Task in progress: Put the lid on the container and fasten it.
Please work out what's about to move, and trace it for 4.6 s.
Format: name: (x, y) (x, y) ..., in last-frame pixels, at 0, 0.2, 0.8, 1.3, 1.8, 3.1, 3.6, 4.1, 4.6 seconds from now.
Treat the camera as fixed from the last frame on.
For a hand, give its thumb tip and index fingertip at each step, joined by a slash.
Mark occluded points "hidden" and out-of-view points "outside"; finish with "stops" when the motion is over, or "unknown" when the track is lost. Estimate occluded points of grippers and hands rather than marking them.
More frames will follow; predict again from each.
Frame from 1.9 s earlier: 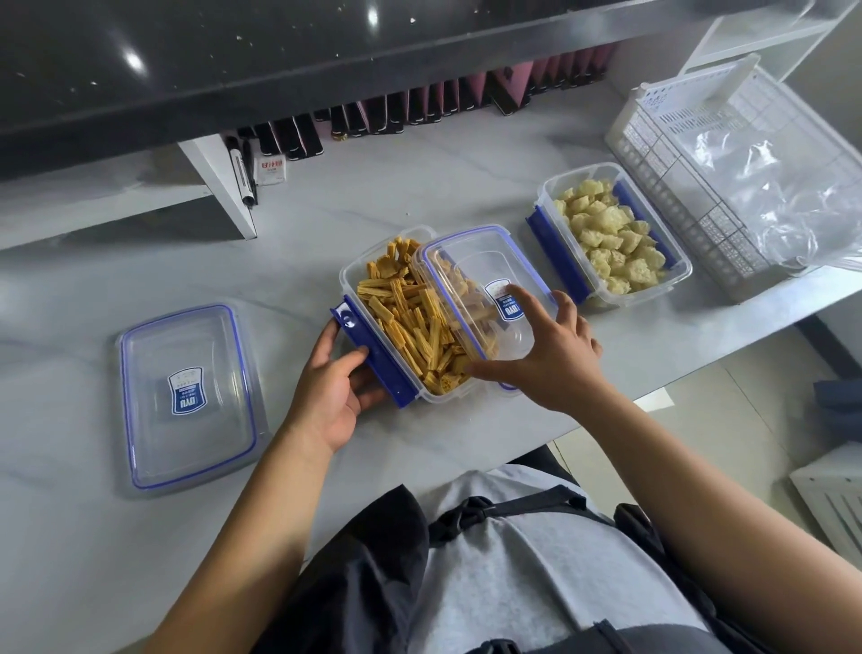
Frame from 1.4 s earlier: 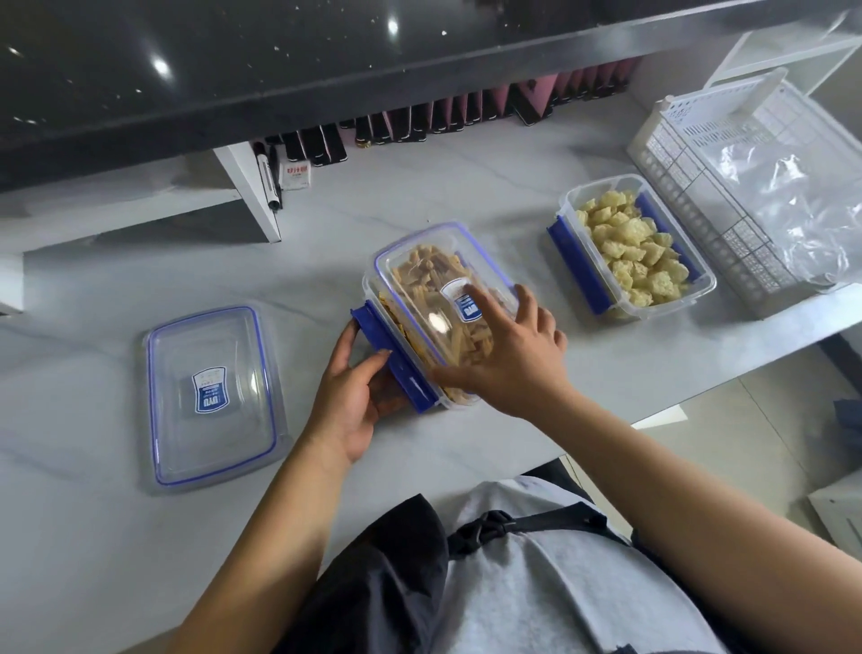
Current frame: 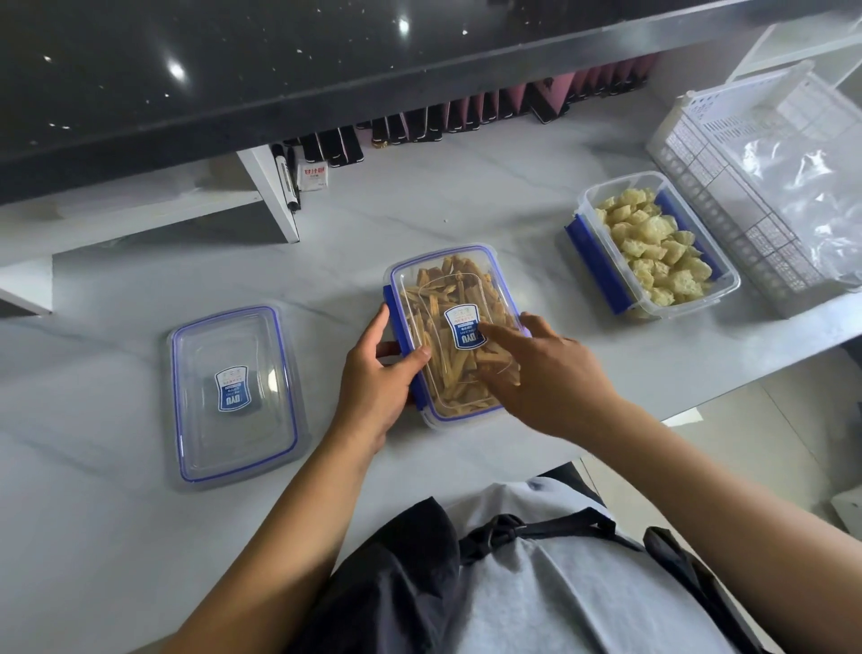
clear container of yellow-brown sticks: (458, 337) (465, 337) (464, 337) (443, 303) stops
clear lid with blue rim: (462, 329) (465, 329) (466, 329) (445, 294) stops
clear lid with blue rim: (234, 391) (234, 391) (234, 391) (234, 391) (233, 384) (670, 357) (778, 304) (761, 295) (709, 244)
left hand: (426, 344)/(391, 297) (428, 346)/(392, 298) (423, 346)/(390, 298) (408, 312)/(374, 267) (315, 404)/(231, 365) (592, 350)/(569, 292) (704, 312)/(688, 279) (609, 291)/(595, 259) (613, 295)/(601, 269)
right hand: (476, 371)/(477, 315) (514, 339)/(532, 287) (512, 337)/(522, 314) (484, 301)/(495, 285) (403, 382)/(412, 306) (785, 367)/(727, 322) (700, 377)/(781, 271) (706, 365)/(750, 271) (653, 303)/(698, 227)

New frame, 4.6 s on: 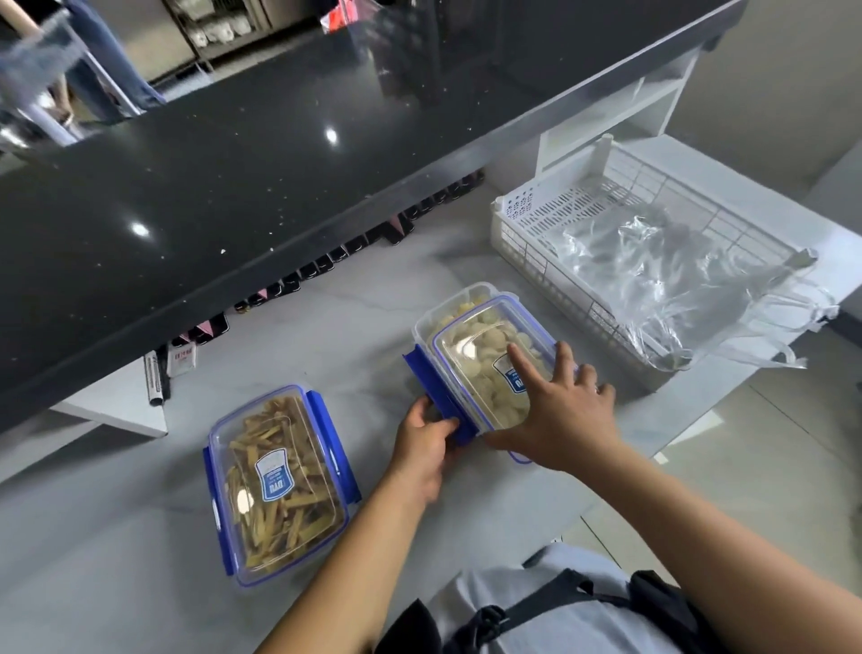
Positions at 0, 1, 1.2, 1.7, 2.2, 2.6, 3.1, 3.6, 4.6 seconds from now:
clear container of pale round puffs: (482, 364) (488, 393) (487, 397) (485, 407) (496, 409) (499, 404) (491, 406) (491, 399) (493, 426)
clear lid with blue rim: (508, 372) (494, 387) (491, 394) (489, 403) (494, 403) (496, 398) (493, 398) (493, 391) (493, 417)
left hand: (460, 422)/(449, 392) (467, 449)/(441, 406) (467, 448)/(443, 406) (452, 446)/(432, 407) (474, 441)/(434, 399) (475, 440)/(426, 395) (473, 436)/(423, 392) (471, 428)/(429, 377) (453, 452)/(443, 421)
right hand: (479, 438)/(513, 341) (476, 455)/(499, 355) (471, 463)/(500, 360) (478, 461)/(498, 374) (534, 392)/(534, 360) (535, 393)/(534, 364) (501, 438)/(505, 364) (492, 436)/(511, 376) (537, 400)/(527, 389)

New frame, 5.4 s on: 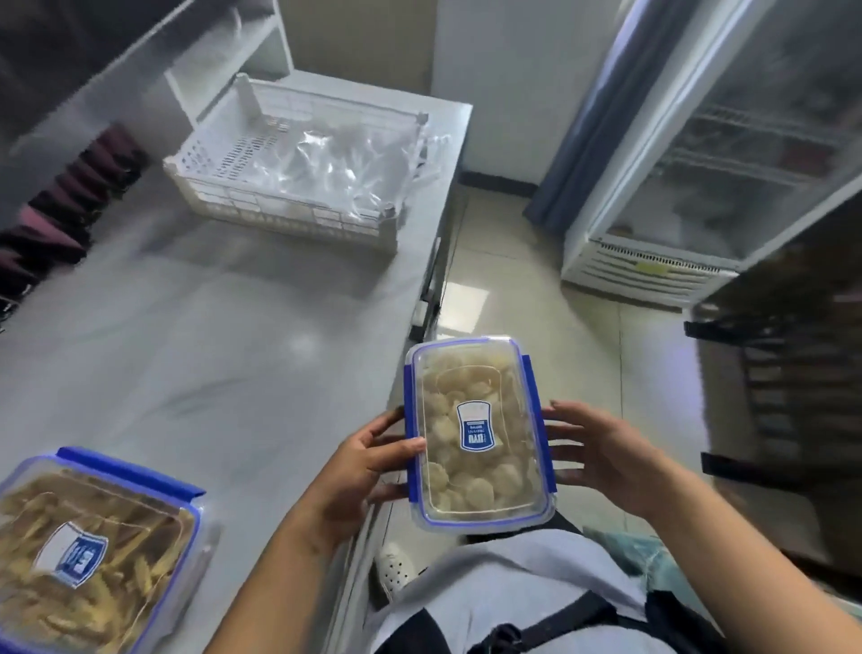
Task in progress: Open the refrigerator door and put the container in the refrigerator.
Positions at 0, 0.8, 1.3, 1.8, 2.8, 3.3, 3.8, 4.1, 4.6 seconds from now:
clear container of pale round puffs: (475, 434) (665, 285) (658, 158) (662, 81) (675, 66) (661, 87) (699, 131) (744, 153) (849, 182)
clear lid with blue rim: (475, 426) (667, 279) (660, 153) (663, 73) (675, 56) (662, 77) (705, 122) (751, 146) (857, 174)
glass refrigerator door: (748, 142) (748, 142) (748, 142) (748, 142) (806, 132) (807, 142) outside outside outside
left hand: (425, 447)/(421, 408) (635, 276)/(619, 259) (628, 156)/(622, 159) (638, 83)/(642, 83) (658, 64)/(655, 73) (644, 85)/(641, 93) (675, 124)/(676, 135) (719, 143)/(717, 157) (823, 168)/(820, 177)
right hand: (548, 410)/(524, 422) (722, 288)/(699, 294) (708, 152)/(690, 155) (726, 55)/(738, 50) (750, 16)/outside (746, 41)/(759, 28) (814, 128)/(859, 93) outside outside

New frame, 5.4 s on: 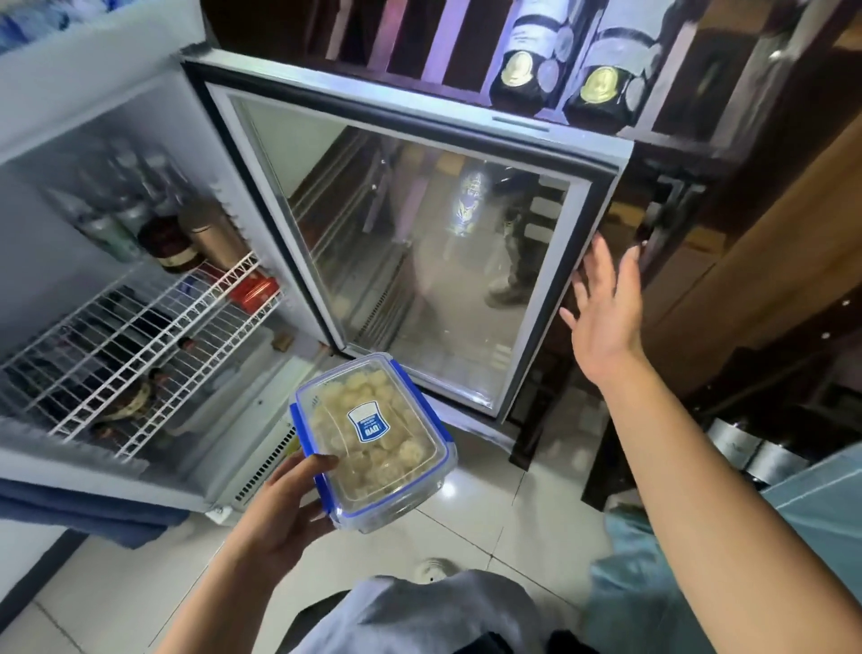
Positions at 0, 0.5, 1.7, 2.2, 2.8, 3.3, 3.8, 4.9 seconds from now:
clear container of pale round puffs: (373, 440) (287, 428) (164, 282) (145, 282) (128, 278) (132, 278) (132, 278) hidden
clear lid with blue rim: (369, 423) (276, 412) (152, 269) (132, 270) (117, 268) (121, 269) (121, 269) hidden
left hand: (340, 467)/(346, 446) (268, 470)/(271, 436) (174, 316)/(139, 308) (176, 325)/(141, 309) (155, 322)/(134, 304) (186, 340)/(135, 305) (212, 365)/(169, 353) outside
right hand: (631, 248)/(594, 234) (351, 443)/(346, 400) (209, 286)/(197, 268) (195, 302)/(166, 280) (189, 302)/(170, 290) (197, 311)/(165, 283) (220, 333)/(203, 314) outside

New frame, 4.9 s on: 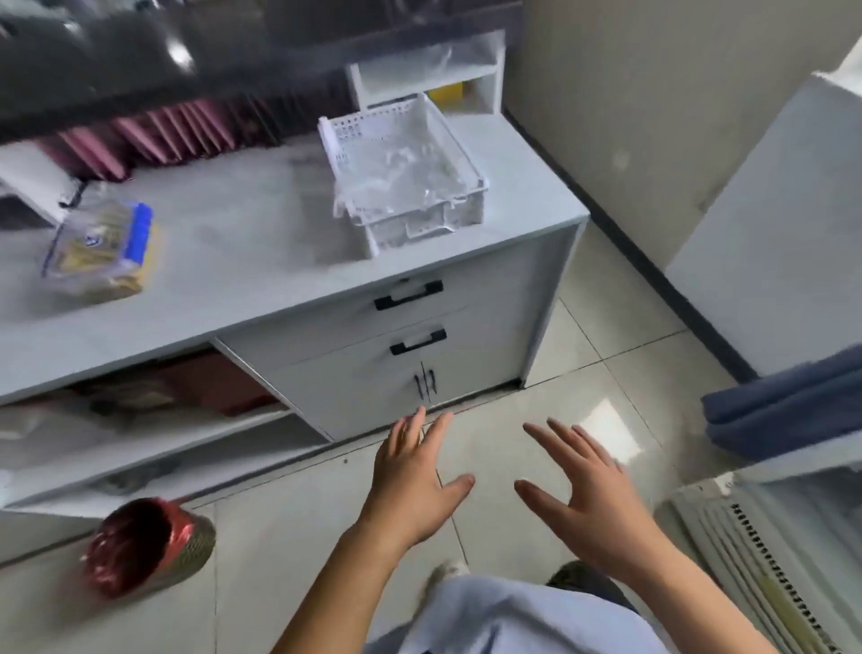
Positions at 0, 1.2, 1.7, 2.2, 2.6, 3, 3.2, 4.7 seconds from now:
clear container of yellow-brown sticks: (101, 251) (101, 251) (100, 248) (133, 263) (200, 277) (282, 302) (282, 317) outside
clear lid with blue rim: (94, 237) (94, 237) (92, 238) (124, 253) (193, 266) (279, 292) (279, 308) outside
left hand: (471, 467)/(446, 401) (88, 275)/(53, 259) (62, 248)/(60, 236) (64, 244)/(92, 253) (141, 238)/(176, 262) (245, 250)/(269, 280) (255, 257)/(275, 288) (529, 546)/(520, 591)
right hand: (517, 479)/(525, 417) (195, 273)/(191, 248) (122, 197)/(137, 215) (171, 213)/(171, 238) (252, 235)/(243, 260) (341, 280)/(327, 302) (341, 306)/(330, 326) outside

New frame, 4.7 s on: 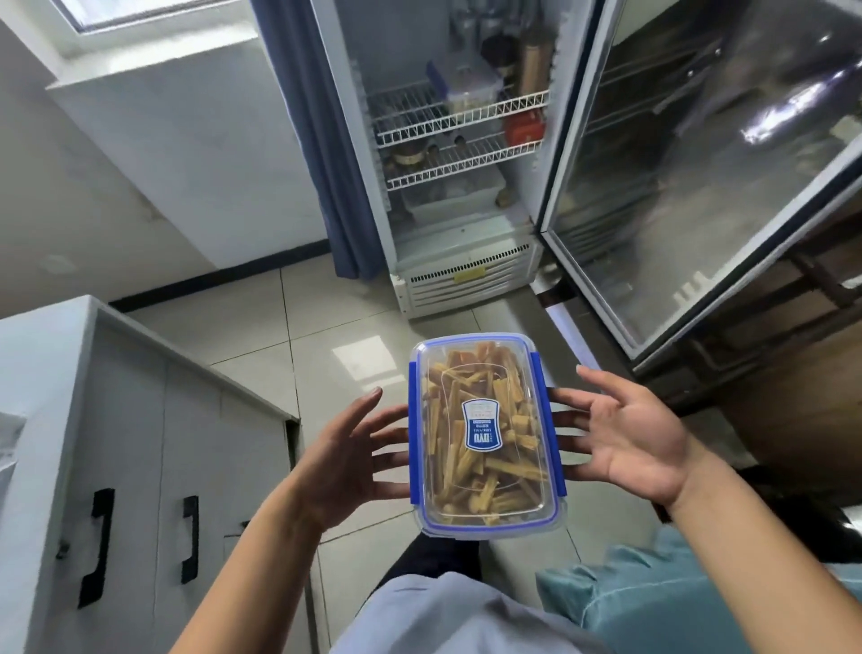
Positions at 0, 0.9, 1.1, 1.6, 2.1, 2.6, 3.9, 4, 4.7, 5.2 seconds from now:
clear container of yellow-brown sticks: (483, 437) (498, 103) (486, 86) (424, 65) (422, 44) (418, 37) outside outside outside hidden
clear lid with blue rim: (482, 427) (498, 90) (486, 75) (423, 56) (422, 33) (418, 26) outside outside outside hidden
clear container of pale round puffs: (465, 84) (465, 84) (465, 84) (465, 84) (465, 84) (467, 78) (466, 51) stops
clear lid with blue rim: (465, 70) (465, 70) (465, 70) (465, 70) (465, 70) (466, 68) (467, 50) stops
glass refrigerator door: (700, 175) (700, 175) (700, 175) (700, 175) (700, 175) (700, 175) (700, 175) (700, 175) (700, 175) (673, 203)
left hand: (387, 396)/(425, 414) (457, 153)/(458, 160) (453, 156)/(447, 142) (403, 124)/(389, 112) (421, 136)/(425, 98) (417, 117)/(424, 89) (454, 119)/(439, 84) (471, 104)/(455, 65) (654, 27)/outside (763, 17)/outside
right hand: (571, 376)/(529, 402) (516, 163)/(513, 155) (501, 142)/(497, 135) (439, 107)/(440, 96) (435, 92)/(436, 82) (476, 112)/(461, 78) (476, 100)/(471, 74) (485, 89)/(484, 63) outside (803, 18)/outside

